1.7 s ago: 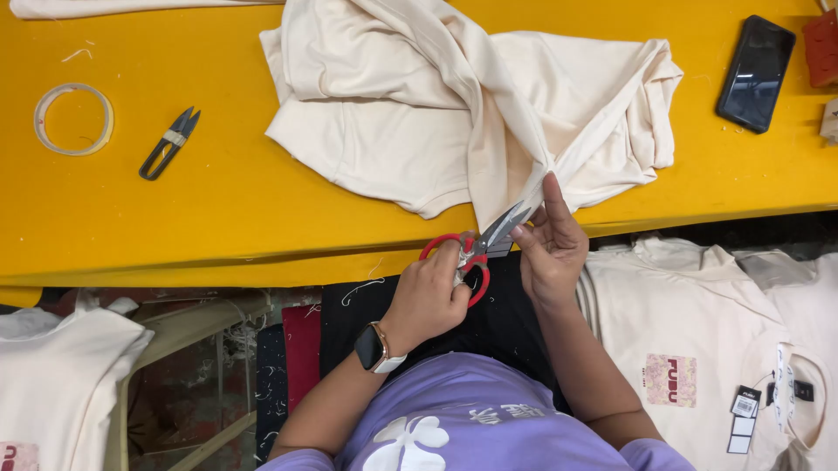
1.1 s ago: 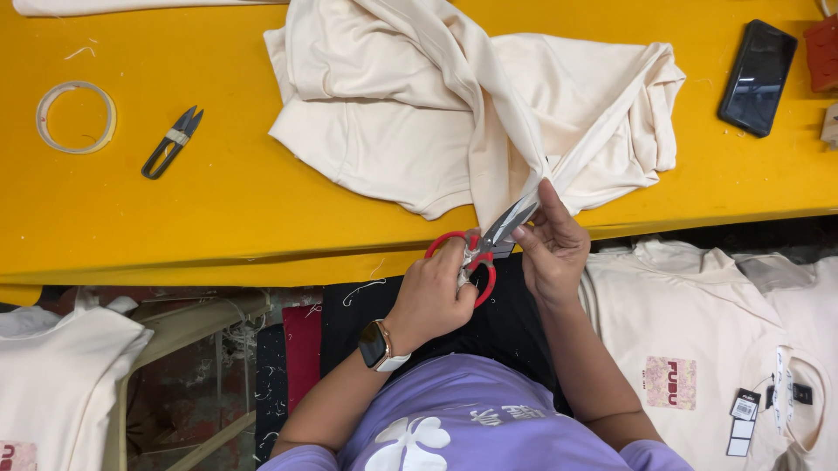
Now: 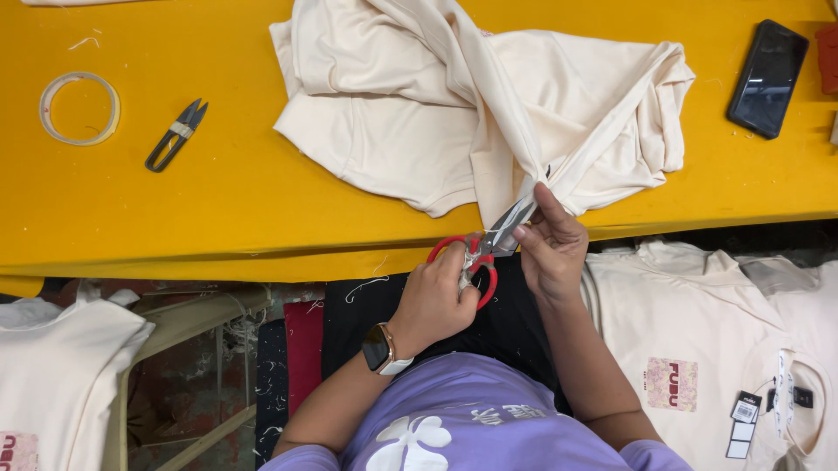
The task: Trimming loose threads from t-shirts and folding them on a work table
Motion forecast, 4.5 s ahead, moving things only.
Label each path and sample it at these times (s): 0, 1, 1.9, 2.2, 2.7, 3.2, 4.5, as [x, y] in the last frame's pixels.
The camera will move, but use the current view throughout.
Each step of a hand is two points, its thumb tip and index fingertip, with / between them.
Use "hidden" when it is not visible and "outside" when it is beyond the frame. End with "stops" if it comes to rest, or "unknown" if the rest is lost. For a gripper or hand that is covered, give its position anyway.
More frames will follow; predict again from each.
red-handled scissors: [482, 250] [481, 248] [479, 251] [482, 244] [464, 210] [448, 229] [369, 286]
cream t-shirt: [481, 110] [481, 110] [478, 113] [478, 113] [480, 112] [479, 118] [469, 140]
left hand: [468, 288]/[469, 252] [465, 287]/[470, 260] [466, 289]/[469, 260] [467, 282]/[474, 253] [485, 229]/[468, 208] [474, 250]/[458, 231] [383, 313]/[381, 294]
right hand: [515, 231]/[543, 188] [518, 230]/[544, 189] [505, 233]/[537, 185] [504, 235]/[535, 187] [510, 237]/[518, 194] [502, 201]/[502, 161] [579, 128]/[595, 63]

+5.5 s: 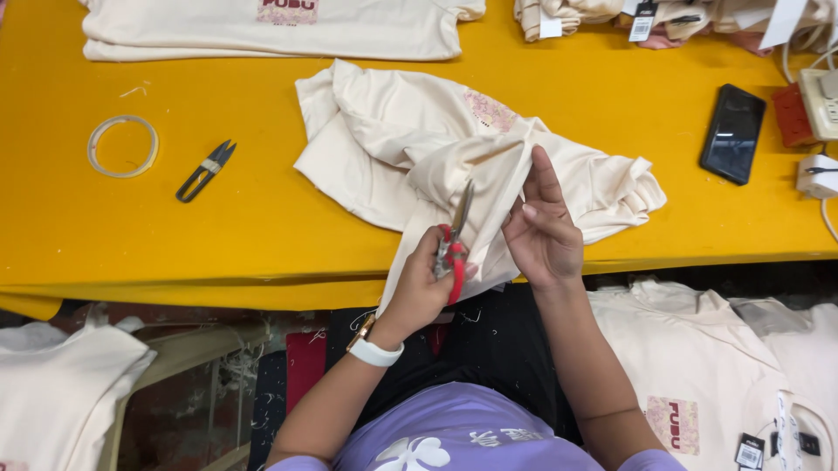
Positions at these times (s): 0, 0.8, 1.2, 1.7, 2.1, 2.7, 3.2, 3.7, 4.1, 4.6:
red-handled scissors: [454, 245] [408, 291] [412, 291] [453, 229] [124, 191] [313, 232] [320, 259] [344, 281] [363, 290] [361, 307]
cream t-shirt: [465, 170] [463, 170] [465, 172] [465, 167] [436, 177] [473, 124] [475, 137] [475, 145] stops
left hand: [477, 267]/[461, 243] [428, 310]/[416, 292] [420, 310]/[413, 291] [433, 220]/[459, 205] [181, 201]/[150, 181] [342, 233]/[341, 222] [345, 262]/[346, 244] [371, 287]/[373, 270] [390, 300]/[393, 278] [384, 326]/[390, 301]
right hand: [523, 213]/[536, 150] [495, 219]/[511, 179] [494, 220]/[510, 183] [467, 225]/[467, 186] [461, 275]/[451, 275] [496, 165]/[487, 173] [535, 114]/[544, 48] [443, 238]/[451, 220] [442, 255]/[450, 206] [450, 244]/[450, 189]

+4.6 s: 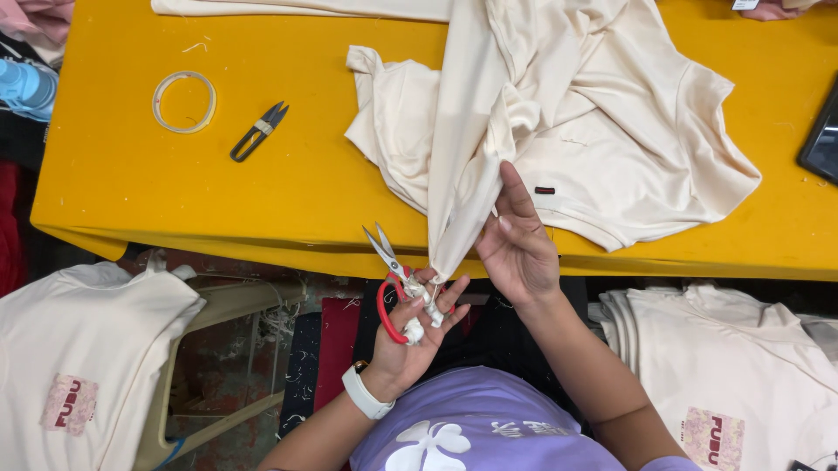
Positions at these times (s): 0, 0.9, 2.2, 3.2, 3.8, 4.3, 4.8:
red-handled scissors: [399, 280] [446, 257] [438, 281] [450, 228] [480, 260] [460, 271] [430, 261]
cream t-shirt: [540, 124] [541, 124] [541, 129] [543, 122] [543, 129] [534, 136] [536, 148]
left hand: [421, 301]/[429, 277] [488, 277]/[453, 246] [463, 310]/[448, 289] [487, 253]/[458, 221] [485, 277]/[483, 254] [477, 298]/[473, 264] [450, 280]/[437, 267]
right hand: [499, 224]/[505, 166] [490, 255]/[507, 208] [518, 214]/[524, 169] [502, 239]/[523, 175] [477, 153]/[469, 126] [548, 59]/[565, 36] [604, 137]/[630, 80]

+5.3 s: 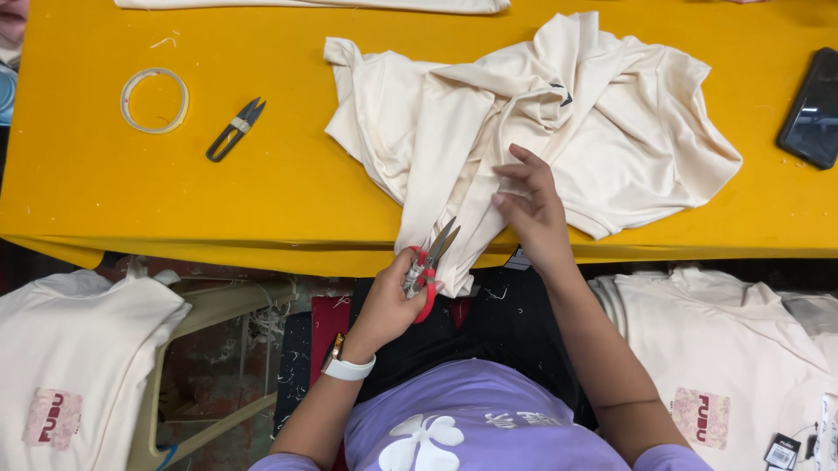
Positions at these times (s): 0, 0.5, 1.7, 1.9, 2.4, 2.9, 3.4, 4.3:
red-handled scissors: [427, 267] [449, 283] [487, 272] [490, 272] [489, 272] [495, 268] [500, 271] [500, 276]
left hand: [442, 284]/[427, 268] [461, 303]/[450, 285] [474, 307]/[476, 278] [477, 307]/[478, 279] [472, 303]/[479, 277] [479, 297]/[485, 272] [485, 303]/[491, 270] [484, 306]/[491, 275]
right hand: [496, 196]/[499, 170] [480, 241]/[485, 228] [529, 255]/[562, 211] [530, 254]/[566, 209] [534, 250]/[567, 210] [532, 250]/[563, 212] [529, 260]/[566, 218] [545, 256]/[572, 221]

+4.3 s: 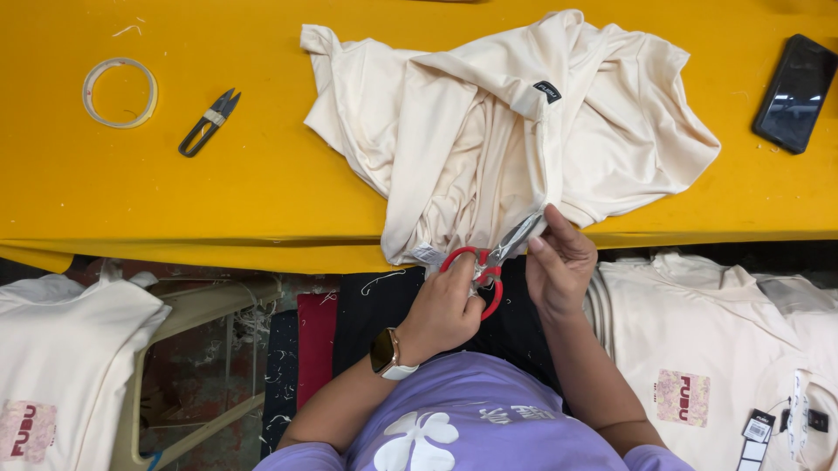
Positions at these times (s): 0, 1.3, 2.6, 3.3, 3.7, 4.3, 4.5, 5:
red-handled scissors: [487, 266] [492, 255] [486, 257] [471, 239] [471, 225] [458, 193] [453, 232] [439, 248]
left hand: [472, 296]/[478, 264] [482, 289]/[480, 266] [477, 291]/[476, 266] [471, 272]/[480, 238] [484, 239]/[486, 217] [493, 213]/[476, 185] [451, 251]/[449, 221] [419, 265]/[431, 236]
right hand: [532, 244]/[557, 208] [518, 244]/[555, 199] [523, 233]/[553, 185] [522, 230]/[553, 182] [527, 232]/[535, 198] [524, 233]/[533, 200] [528, 231]/[538, 197] [532, 229]/[543, 193]

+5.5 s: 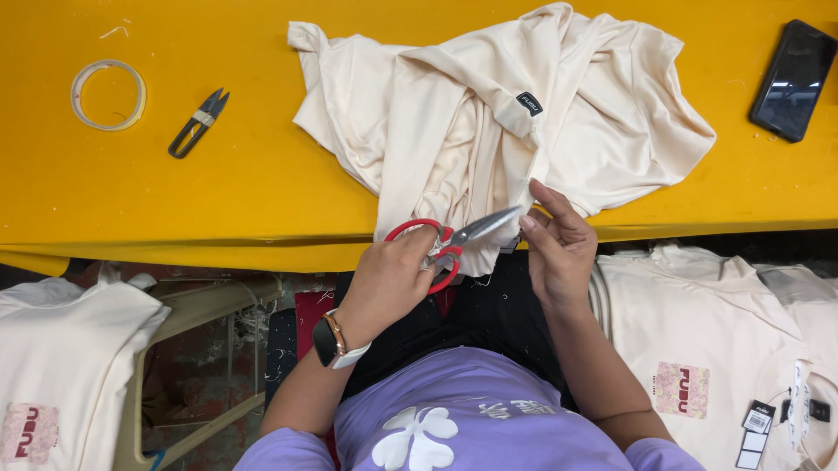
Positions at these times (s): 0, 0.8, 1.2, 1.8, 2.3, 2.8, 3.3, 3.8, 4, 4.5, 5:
red-handled scissors: [445, 243] [489, 225] [447, 219] [452, 264] [462, 260] [453, 228] [457, 256] [192, 182] stops
cream t-shirt: [499, 127] [500, 126] [499, 126] [495, 125] [496, 126] [495, 128] [499, 126] [501, 142] [505, 141] [503, 152] [503, 156]
left hand: [427, 268]/[435, 242] [489, 236]/[488, 218] [482, 223]/[465, 205] [440, 291]/[440, 274] [450, 285]/[451, 269] [480, 249]/[462, 225] [467, 271]/[458, 253] [196, 199]/[173, 179] [317, 247]/[329, 241] [372, 250]/[365, 256] [322, 248]/[323, 253]
right hand: [524, 222]/[539, 186] [515, 226]/[521, 203] [518, 224]/[523, 197] [523, 232]/[540, 195] [519, 235]/[536, 196] [496, 252]/[512, 204] [487, 193]/[516, 177] [692, 214]/[681, 185] [651, 207]/[670, 181] [425, 216]/[410, 201] [836, 279]/[835, 292]

